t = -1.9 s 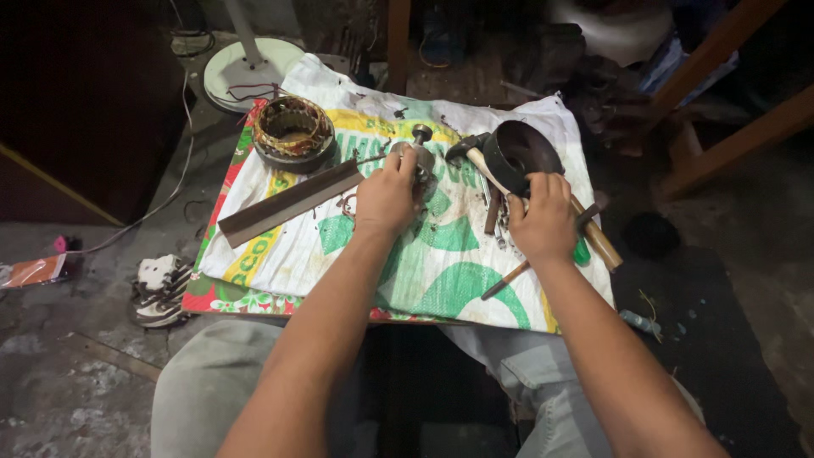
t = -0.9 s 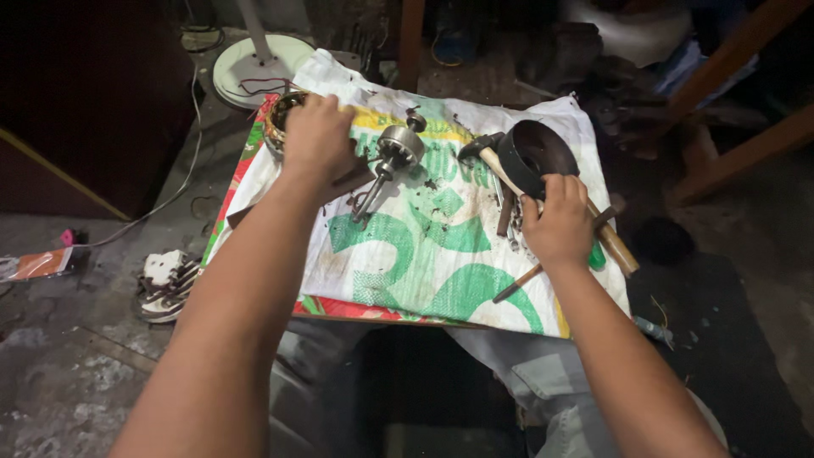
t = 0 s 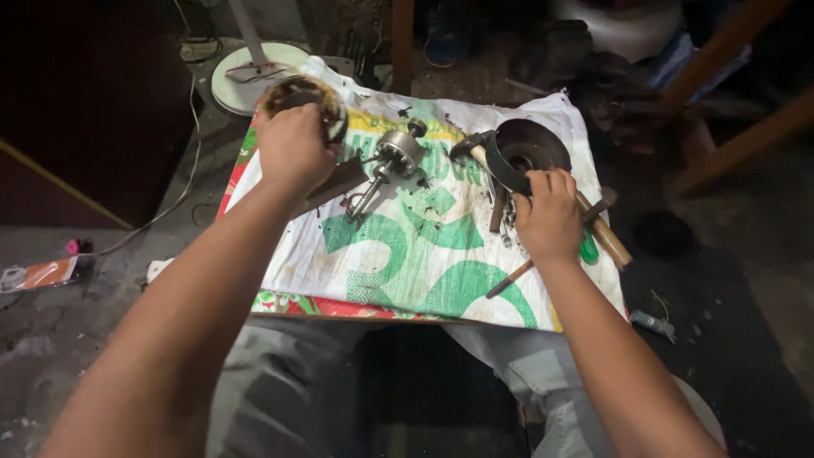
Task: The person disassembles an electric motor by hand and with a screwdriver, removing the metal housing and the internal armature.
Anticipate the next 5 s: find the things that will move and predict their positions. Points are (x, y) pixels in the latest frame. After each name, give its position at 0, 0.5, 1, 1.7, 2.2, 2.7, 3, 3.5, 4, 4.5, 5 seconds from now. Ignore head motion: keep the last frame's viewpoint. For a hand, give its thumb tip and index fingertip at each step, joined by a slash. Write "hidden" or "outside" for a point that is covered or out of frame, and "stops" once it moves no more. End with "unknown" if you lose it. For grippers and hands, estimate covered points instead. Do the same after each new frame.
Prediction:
copper-wound motor stator: (303, 113) (462, 167) (447, 190) (447, 198) stops
left hand: (338, 148)/(316, 125) (452, 217)/(460, 187) (431, 234)/(441, 209) (478, 182)/(439, 146) (477, 165)/(453, 139) (476, 163)/(474, 134) (473, 161)/(470, 137) (477, 146)/(467, 141) (482, 144)/(467, 148) (479, 154)/(470, 141) (480, 152)/(468, 145)
right hand: (516, 196)/(528, 176) (519, 201)/(527, 176) (517, 198)/(527, 175) (518, 201)/(526, 177) (516, 199)/(526, 176) (516, 199)/(526, 177) (517, 198)/(529, 178) (524, 208)/(517, 185) (540, 182)/(542, 180) (551, 157)/(558, 162) (557, 168)/(551, 172)

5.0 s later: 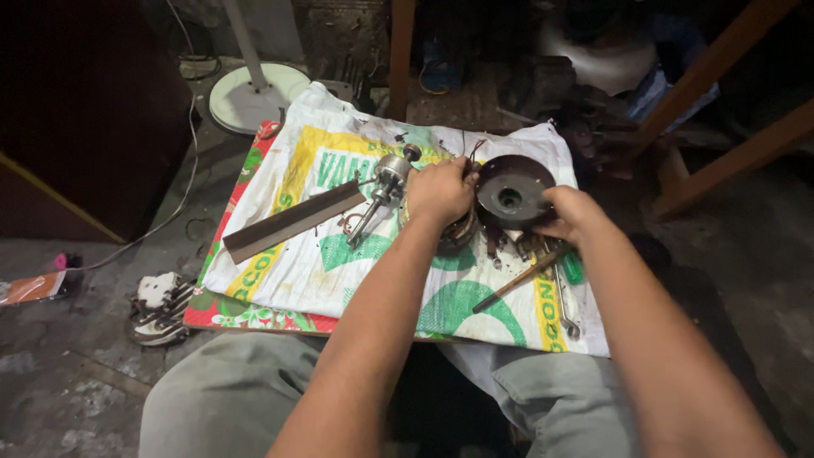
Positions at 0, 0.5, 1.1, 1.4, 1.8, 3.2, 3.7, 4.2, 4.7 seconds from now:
black round motor housing: (515, 191) (542, 161) (548, 154) (542, 150) (539, 148) (489, 146) (474, 171) (494, 157) (540, 149)
left hand: (474, 177)/(463, 169) (472, 182)/(461, 154) (474, 168)/(475, 152) (470, 166)/(465, 149) (453, 165)/(448, 140) (476, 199)/(477, 160) (475, 196)/(481, 185) (474, 189)/(480, 167) (483, 176)/(488, 160)
right hand: (544, 194)/(539, 197) (568, 173)/(561, 172) (567, 169)/(562, 164) (559, 171)/(569, 151) (556, 177)/(571, 146) (480, 176)/(508, 135) (480, 193)/(483, 135) (493, 169)/(506, 142) (581, 140)/(535, 132)

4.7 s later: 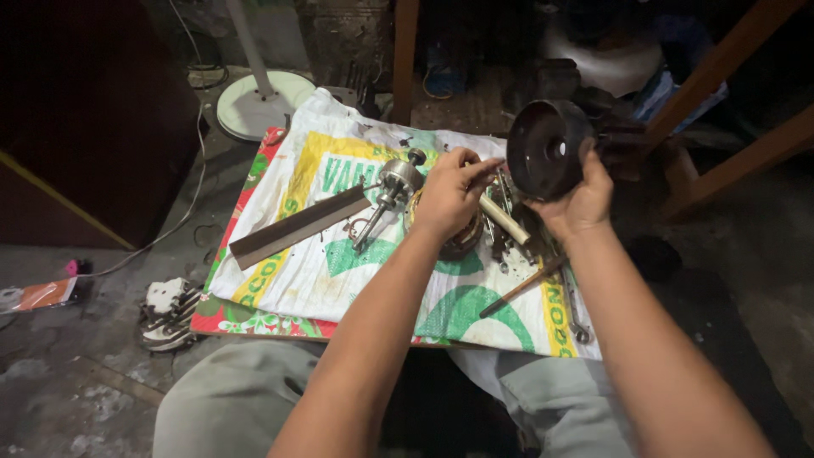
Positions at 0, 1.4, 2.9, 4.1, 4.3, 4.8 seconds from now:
black round motor housing: (551, 150) (491, 156) (472, 154) (477, 153) (480, 152) (488, 152)
left hand: (492, 179)/(497, 162) (490, 190)/(485, 169) (487, 187)/(492, 176) (487, 188)/(488, 169) (492, 188)/(490, 168) (491, 195)/(494, 179)
right hand: (593, 140)/(545, 132) (536, 151)/(508, 136) (506, 145)/(484, 128) (507, 147)/(492, 132) (517, 140)/(495, 131) (542, 142)/(509, 139)

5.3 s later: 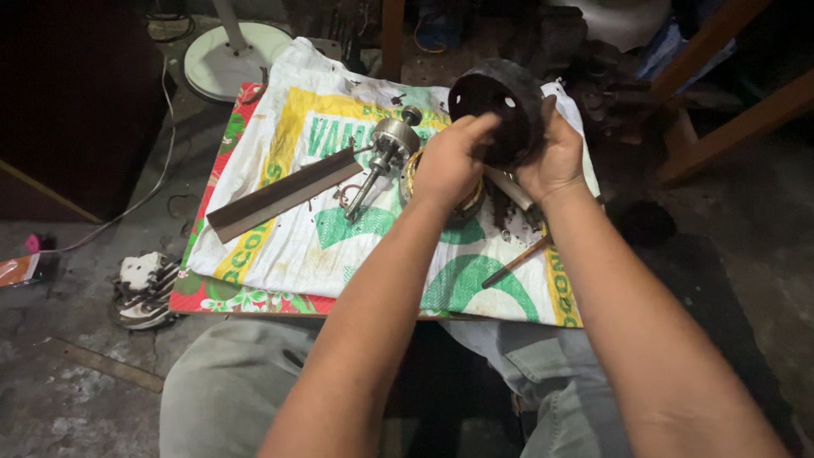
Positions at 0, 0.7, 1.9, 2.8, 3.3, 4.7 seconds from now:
black round motor housing: (497, 108) (490, 112) (475, 127) (475, 111) (470, 111) (455, 119)
left hand: (478, 158)/(497, 122) (479, 162)/(497, 130) (488, 168)/(499, 149) (492, 145)/(488, 126) (496, 147)/(495, 130) (472, 152)/(473, 131)
right hand: (559, 96)/(519, 90) (547, 93)/(511, 93) (517, 107)/(490, 105) (525, 97)/(500, 93) (526, 96)/(497, 98) (480, 110)/(460, 97)

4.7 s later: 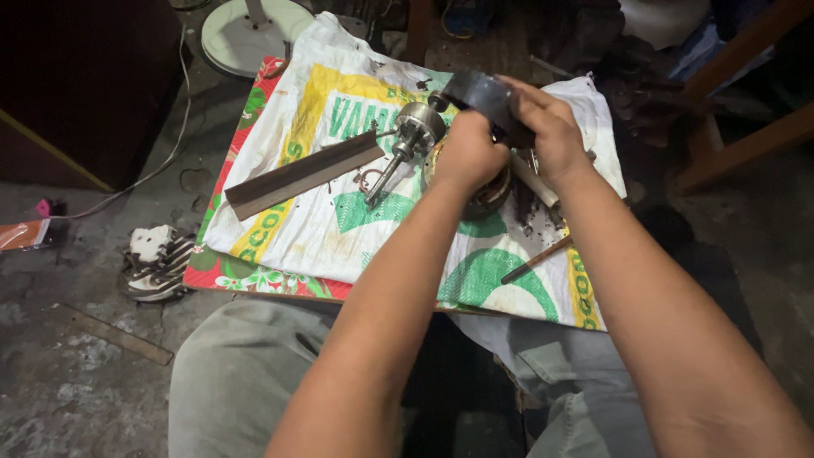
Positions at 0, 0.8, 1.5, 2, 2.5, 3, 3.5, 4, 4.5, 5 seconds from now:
black round motor housing: (490, 107) (514, 81) (507, 90) (504, 97) (515, 96) (543, 110) (554, 115) stops
left hand: (504, 143)/(506, 121) (500, 143)/(520, 103) (508, 144)/(521, 115) (525, 134)/(523, 111) (528, 134)/(523, 113) (517, 123)/(522, 100) (523, 121)/(525, 103) (527, 134)/(535, 106) (537, 134)/(546, 119) (520, 145)/(520, 136)
right hand: (518, 98)/(497, 84) (558, 68)/(536, 54) (547, 82)/(526, 66) (552, 91)/(527, 83) (584, 85)/(542, 82) (608, 115)/(555, 92) (614, 131)/(563, 101) stops

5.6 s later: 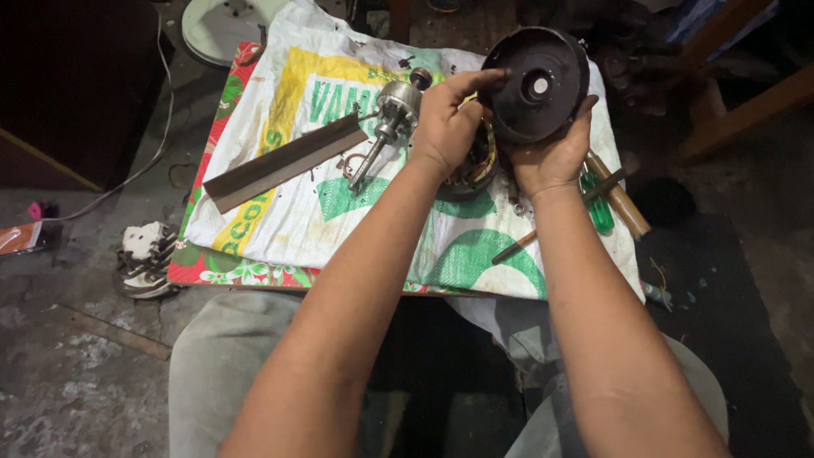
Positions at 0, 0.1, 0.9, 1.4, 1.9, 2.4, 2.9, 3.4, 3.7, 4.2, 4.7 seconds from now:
left hand: (473, 109)/(503, 71) (472, 105)/(499, 68) (506, 89)/(500, 74) (490, 86)/(498, 59) (476, 112)/(500, 47) (497, 81)/(491, 63) (513, 104)/(511, 86) (515, 124)/(527, 108) (530, 123)/(523, 115) (527, 123)/(517, 111) (522, 101)/(514, 91)

